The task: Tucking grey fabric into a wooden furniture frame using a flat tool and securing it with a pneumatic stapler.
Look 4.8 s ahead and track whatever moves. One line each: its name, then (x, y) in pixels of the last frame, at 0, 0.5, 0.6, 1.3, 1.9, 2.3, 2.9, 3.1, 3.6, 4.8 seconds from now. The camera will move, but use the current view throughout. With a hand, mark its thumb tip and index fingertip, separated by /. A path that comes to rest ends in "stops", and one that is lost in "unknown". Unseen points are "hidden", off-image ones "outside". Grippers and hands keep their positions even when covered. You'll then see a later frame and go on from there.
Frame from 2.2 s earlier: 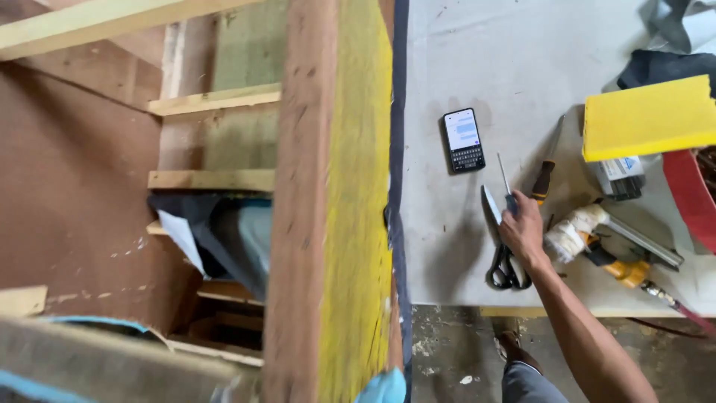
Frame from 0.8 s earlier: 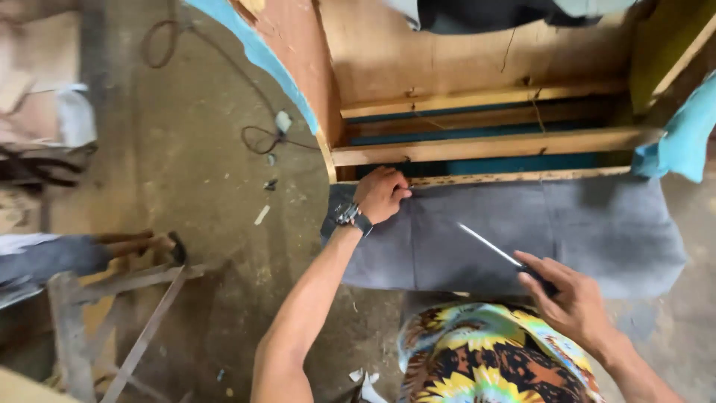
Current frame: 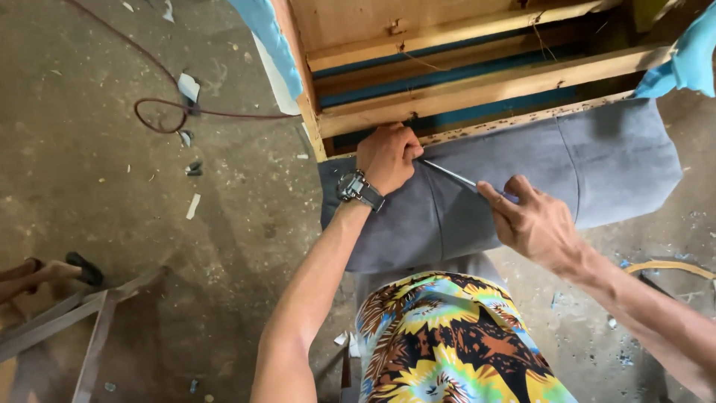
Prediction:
flat screwdriver with dark blue handle: (470, 185) (479, 184) (477, 183) (472, 170) (477, 166) (485, 162) (471, 162) (457, 163) (461, 147) (467, 148)
grey upholstery fabric: (498, 185) (502, 186) (506, 178) (486, 201) (496, 200) (499, 202) (492, 202) (476, 205) (487, 194) (489, 201)
left hand: (416, 154)/(412, 157) (410, 181)/(420, 176) (414, 181)/(420, 179) (418, 188)/(414, 176) (431, 173)/(424, 165) (421, 165)/(421, 171) (418, 167)/(421, 173) (419, 167)/(420, 173) (421, 169)/(420, 174) (419, 172)/(421, 178)
right hand: (500, 209)/(479, 189) (508, 205)/(490, 186) (504, 203)/(485, 182) (501, 189)/(478, 166) (500, 176)/(481, 160) (525, 174)/(492, 159) (515, 171)/(478, 157) (499, 185)/(471, 160) (479, 152)/(469, 145) (510, 144)/(470, 141)

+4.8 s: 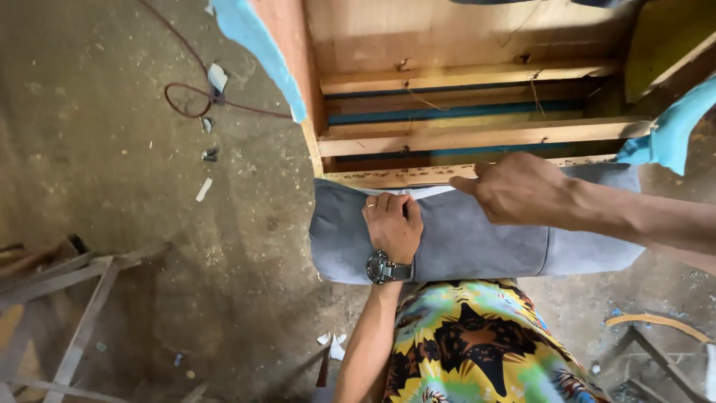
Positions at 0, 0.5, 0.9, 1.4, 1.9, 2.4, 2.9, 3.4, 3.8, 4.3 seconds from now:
flat screwdriver with dark blue handle: (450, 185) (445, 184) (448, 180) (543, 169) (611, 228) (582, 216) (581, 211) (580, 207) (575, 210) (575, 212)
grey upholstery fabric: (470, 233) (470, 233) (478, 230) (496, 226) (501, 227) (502, 231) (507, 224) (502, 223) stops
left hand: (407, 197)/(408, 203) (408, 196)/(407, 201) (410, 196)/(409, 200) (405, 185)/(410, 188) (505, 181)/(494, 167) (530, 170)/(521, 171) (526, 167)/(515, 170) (524, 166)/(513, 170) stops
right hand: (487, 188)/(454, 178) (480, 188)/(451, 178) (461, 185)/(469, 187) (559, 186)/(536, 171) (625, 255)/(619, 227) (594, 237)/(588, 216) (592, 233)/(586, 212) (589, 230)/(586, 209) (588, 234)/(583, 215) (584, 234)/(582, 214)

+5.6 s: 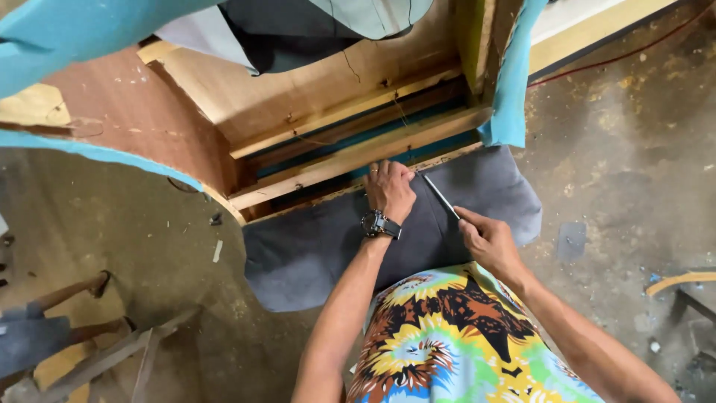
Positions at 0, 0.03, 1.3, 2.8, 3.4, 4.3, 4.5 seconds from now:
flat screwdriver with dark blue handle: (452, 210) (452, 209) (450, 216) (447, 213) (456, 190) (391, 220) (391, 220)
grey upholstery fabric: (405, 233) (405, 232) (405, 233) (436, 203) (406, 224) (390, 226) (389, 226)
left hand: (409, 173)/(404, 178) (409, 173)/(403, 179) (413, 171)/(404, 177) (387, 174)/(385, 178) (400, 170)/(394, 174) (359, 184)/(353, 188) (359, 185)/(354, 188)
right hand: (464, 225)/(455, 211) (464, 224)/(455, 210) (460, 228)/(454, 215) (448, 222)/(435, 208) (454, 226)/(454, 196) (410, 236)/(397, 220) (409, 238)/(395, 218)

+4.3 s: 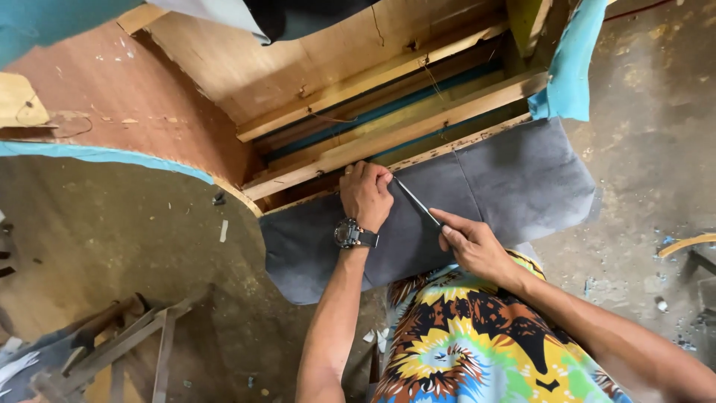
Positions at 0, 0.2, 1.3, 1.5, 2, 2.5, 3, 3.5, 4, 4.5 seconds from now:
flat screwdriver with dark blue handle: (428, 213) (428, 213) (431, 216) (427, 218) (450, 196) outside (646, 109) (638, 69) hidden hidden
grey upholstery fabric: (425, 218) (424, 218) (420, 217) (419, 216) (424, 216) (428, 219) (460, 217) (448, 212) (445, 240) (405, 252)
left hand: (390, 174)/(384, 179) (390, 175)/(385, 179) (389, 168)/(384, 172) (388, 168)/(384, 171) (387, 168)/(383, 171) (405, 191)/(397, 189) (467, 158)/(465, 162) (460, 146)/(457, 155) (383, 243)/(372, 237) (430, 241)/(437, 224)
right hand: (450, 231)/(434, 213) (450, 233)/(433, 211) (447, 223)/(424, 209) (440, 222)/(426, 217) (463, 202)/(449, 202) (707, 39)/(694, 45) (650, 122)/(639, 128) (637, 94)/(627, 95) outside (447, 193)/(433, 163)

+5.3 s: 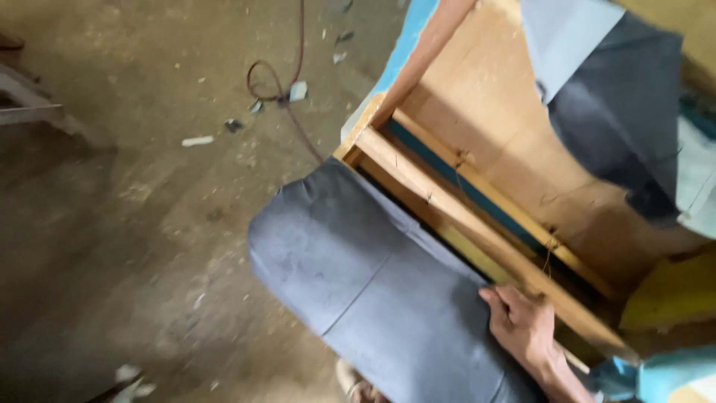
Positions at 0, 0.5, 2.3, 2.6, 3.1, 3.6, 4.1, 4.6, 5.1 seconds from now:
yellow pneumatic stapler: hidden hidden outside (458, 394) (469, 347) outside (542, 375) (531, 381) (531, 381)
grey upholstery fabric: (392, 302) (431, 328) (460, 342) (422, 317) (394, 312) (421, 308) (443, 316) (426, 333) (434, 329)
left hand: (393, 354)/(394, 340) (397, 358)/(343, 351) (466, 290)/(456, 283) (460, 298)/(449, 285) (462, 296)/(456, 292) (461, 278)/(452, 280) (417, 271)/(418, 248) (385, 242)/(389, 225) (400, 238)/(392, 227)
right hand: (488, 290)/(491, 301) (464, 288)/(476, 303) outside (443, 361)/(437, 394) (453, 305)/(457, 336) (532, 388)/outside (494, 364)/(548, 344) (405, 251)/(415, 255) (424, 231)/(420, 247)

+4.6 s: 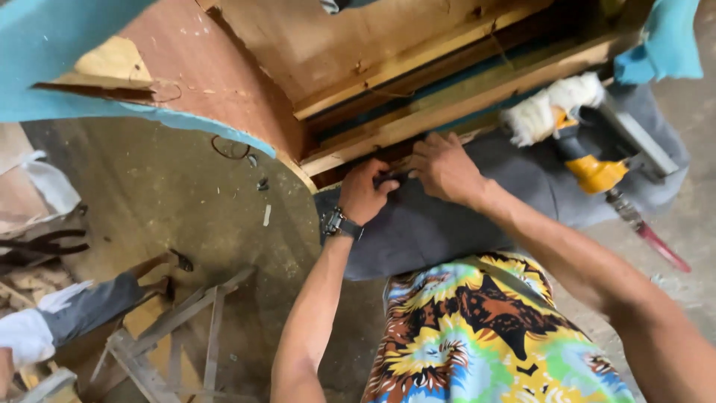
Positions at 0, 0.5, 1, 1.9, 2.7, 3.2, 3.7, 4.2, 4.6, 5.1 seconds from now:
yellow pneumatic stapler: (576, 137) (576, 137) (576, 137) (576, 137) (424, 200) (405, 192) (550, 173) (564, 146) (554, 149) (554, 149)
grey upholstery fabric: (475, 207) (476, 207) (471, 200) (480, 189) (446, 188) (451, 189) (452, 197) (467, 198) (455, 211) (465, 209)
left hand: (397, 184)/(387, 171) (401, 170)/(388, 171) (394, 168)/(385, 173) (396, 161)/(387, 167) (396, 160)/(396, 159) (387, 162)/(391, 172) (392, 160)/(392, 165) (435, 159)/(423, 140) (423, 161)/(418, 155) (421, 153)/(416, 152)
right hand: (412, 176)/(420, 169) (403, 158)/(414, 167) (425, 246)/(431, 251) (434, 205)/(484, 186) (390, 202)/(404, 207) (366, 189)/(390, 204) (505, 198)/(535, 188) (504, 180)/(514, 141) (433, 159)/(434, 154) (424, 145)/(436, 149)

